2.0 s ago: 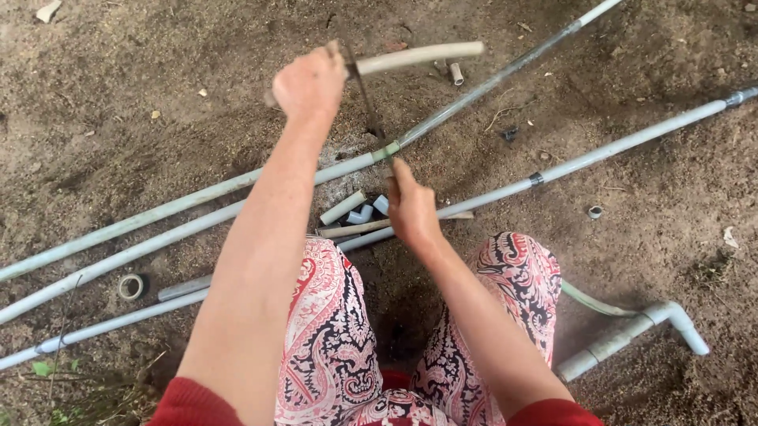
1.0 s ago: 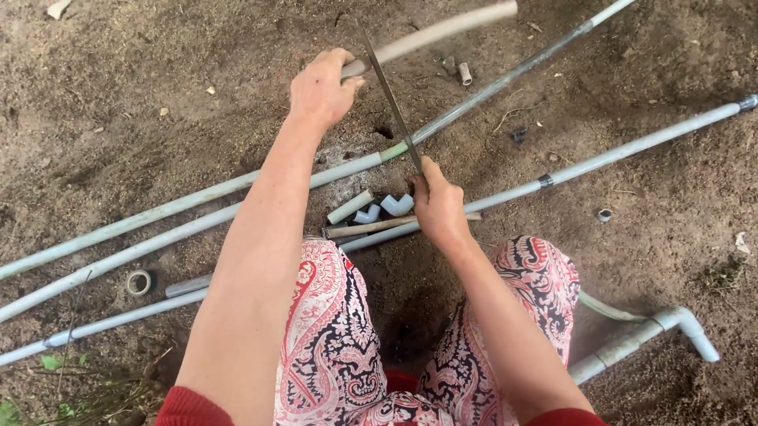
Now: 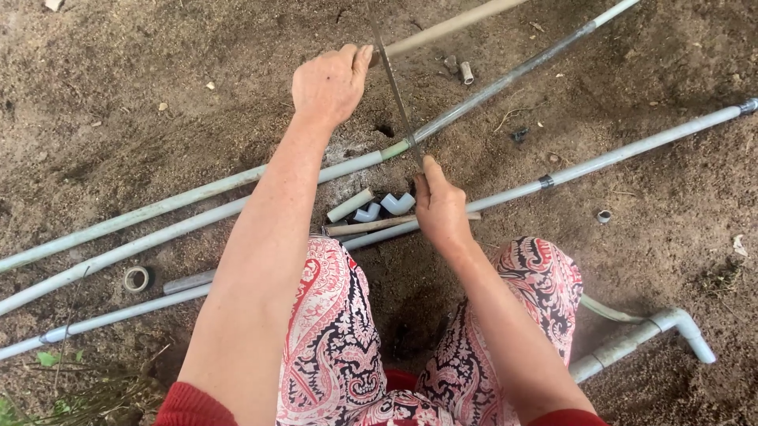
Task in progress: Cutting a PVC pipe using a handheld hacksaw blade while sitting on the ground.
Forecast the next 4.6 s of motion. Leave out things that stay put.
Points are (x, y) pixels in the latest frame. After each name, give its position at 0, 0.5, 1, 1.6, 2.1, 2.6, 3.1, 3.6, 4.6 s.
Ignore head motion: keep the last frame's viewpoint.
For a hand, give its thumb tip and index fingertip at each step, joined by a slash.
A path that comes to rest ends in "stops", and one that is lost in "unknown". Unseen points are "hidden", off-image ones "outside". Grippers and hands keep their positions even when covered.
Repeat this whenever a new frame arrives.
short curved beige PVC pipe: (420, 38) (422, 46) (419, 44) (418, 48) (421, 71) (424, 93) (410, 75) (407, 63) (406, 75)
handheld hacksaw blade: (399, 101) (395, 101) (391, 90) (392, 105) (397, 87) (402, 87) (423, 94) (396, 105) (397, 105)
left hand: (366, 46)/(349, 75) (368, 45)/(346, 75) (366, 44)/(345, 74) (365, 46)/(344, 73) (381, 51)/(356, 84) (390, 63)/(362, 91) (376, 56)/(354, 80) (370, 46)/(348, 86) (367, 52)/(356, 94)

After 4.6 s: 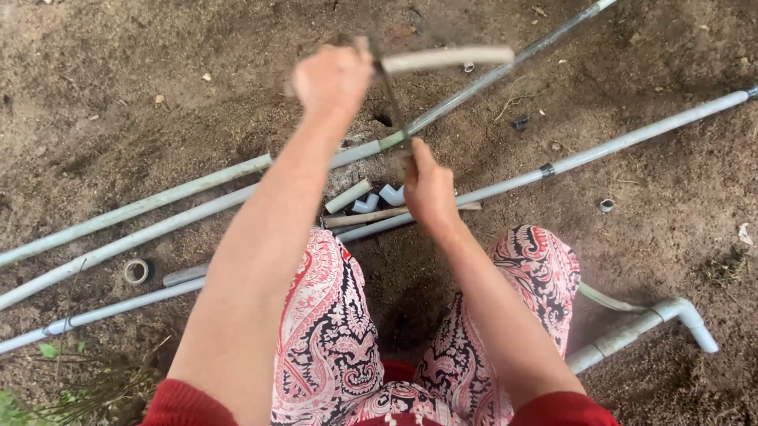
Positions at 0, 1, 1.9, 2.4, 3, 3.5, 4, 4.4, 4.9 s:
short curved beige PVC pipe: (400, 62) (394, 46) (393, 45) (390, 44) (397, 47) (391, 45) (403, 53) stops
handheld hacksaw blade: (391, 92) (387, 86) (383, 91) (382, 90) (384, 82) (378, 85) (388, 82) stops
left hand: (359, 38)/(349, 82) (344, 27)/(333, 73) (345, 27)/(332, 69) (341, 25)/(331, 68) (350, 25)/(339, 69) (345, 27)/(338, 71) (356, 31)/(342, 75) stops

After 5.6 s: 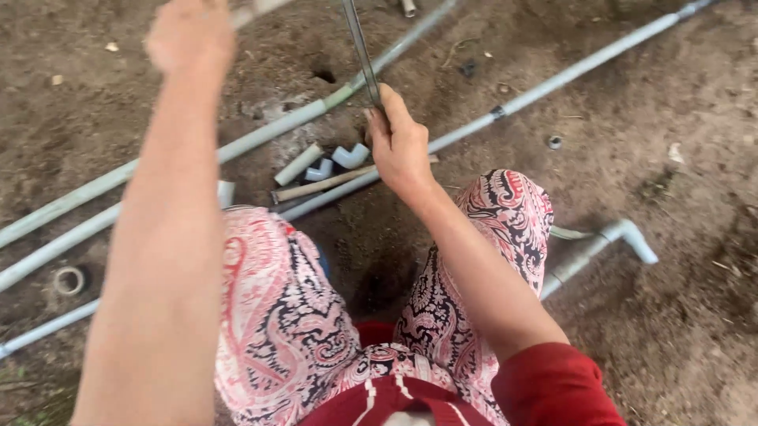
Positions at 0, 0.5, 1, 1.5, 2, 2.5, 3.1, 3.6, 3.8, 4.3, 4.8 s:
short curved beige PVC pipe: (251, 12) (249, 5) outside (325, 85) (323, 69) stops
handheld hacksaw blade: (361, 50) (443, 61) (356, 3) (330, 58) (309, 79) (309, 86) (313, 89) (312, 87) (305, 79) (303, 74) (309, 84)
right hand: (374, 118)/(379, 89) (446, 109)/(445, 93) (370, 69)/(370, 66) (341, 109)/(354, 104) (330, 120)/(331, 103) (332, 129)/(330, 111) (336, 130)/(333, 111) (337, 125)/(333, 109) (331, 117)/(331, 103) (330, 114)/(330, 100) (334, 126)/(335, 112)

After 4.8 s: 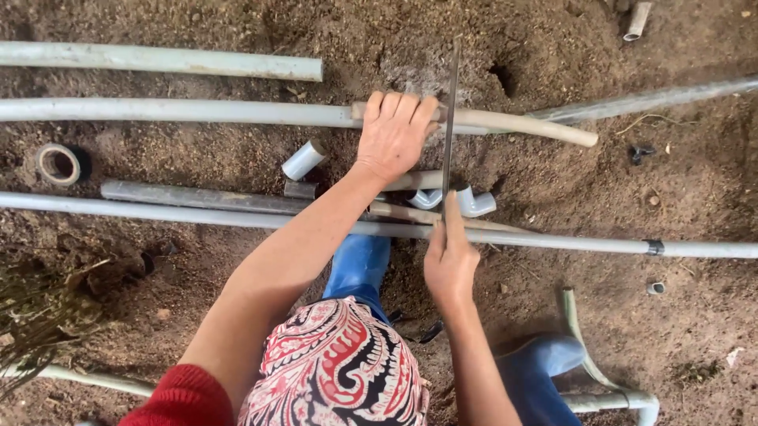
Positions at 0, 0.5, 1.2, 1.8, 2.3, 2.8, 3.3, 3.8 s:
short curved beige PVC pipe: (476, 118) (483, 118) (488, 120) stops
handheld hacksaw blade: (450, 124) (456, 132) (462, 115) (465, 98) (464, 93) (461, 125) (466, 96) (470, 84)
left hand: (440, 120)/(431, 95) (449, 121)/(442, 100) (441, 133)/(437, 101) (438, 137)/(441, 95) (442, 134)/(436, 101) (439, 127)/(435, 95) stops
right hand: (445, 226)/(456, 196) (448, 228)/(462, 193) (457, 206)/(467, 176) (457, 190)/(471, 157) (459, 187)/(472, 152) (450, 225)/(463, 190) (450, 190)/(466, 157) (453, 180)/(471, 147)

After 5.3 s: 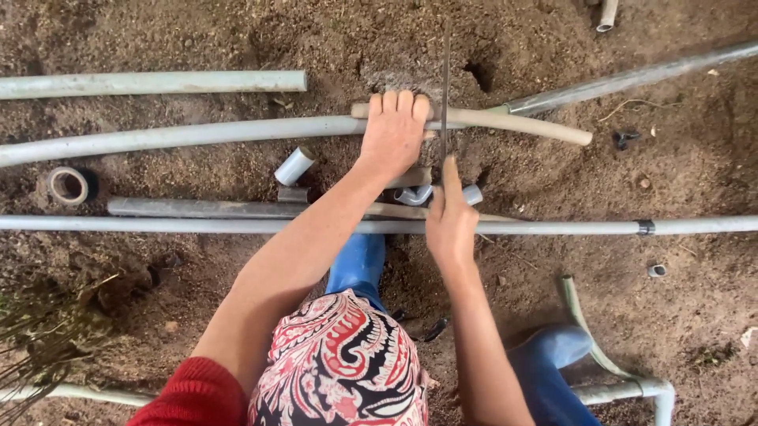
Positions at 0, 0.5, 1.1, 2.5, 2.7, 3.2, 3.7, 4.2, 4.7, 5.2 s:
handheld hacksaw blade: (445, 95) (447, 100) (446, 113) (448, 104) (447, 103) (446, 110) (445, 111) (447, 109) (445, 113) (444, 101)
right hand: (443, 188)/(453, 156) (443, 196)/(454, 161) (445, 205)/(455, 175) (442, 196)/(453, 161) (441, 197)/(453, 161) (440, 202)/(448, 167) (448, 207)/(456, 175) (447, 204)/(456, 172) (444, 208)/(451, 177) (440, 191)/(450, 159)

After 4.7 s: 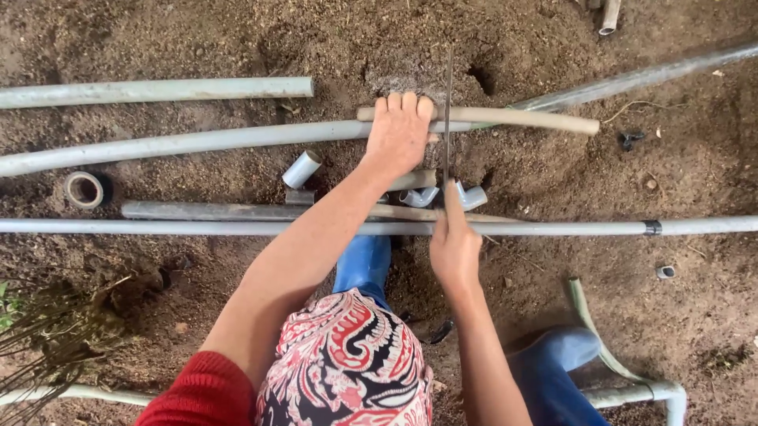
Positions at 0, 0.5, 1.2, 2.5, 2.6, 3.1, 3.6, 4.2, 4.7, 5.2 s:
handheld hacksaw blade: (448, 121) (446, 109) (447, 119) (444, 105) (444, 116) (444, 125) (444, 127) (445, 101) (446, 110) (445, 99)
right hand: (447, 213)/(454, 183) (443, 197)/(453, 165) (443, 205)/(450, 173) (443, 197)/(451, 162) (442, 208)/(450, 174) (444, 218)/(451, 187) (445, 222)/(451, 190) (444, 193)/(452, 160) (444, 198)/(454, 165) (443, 190)/(450, 156)

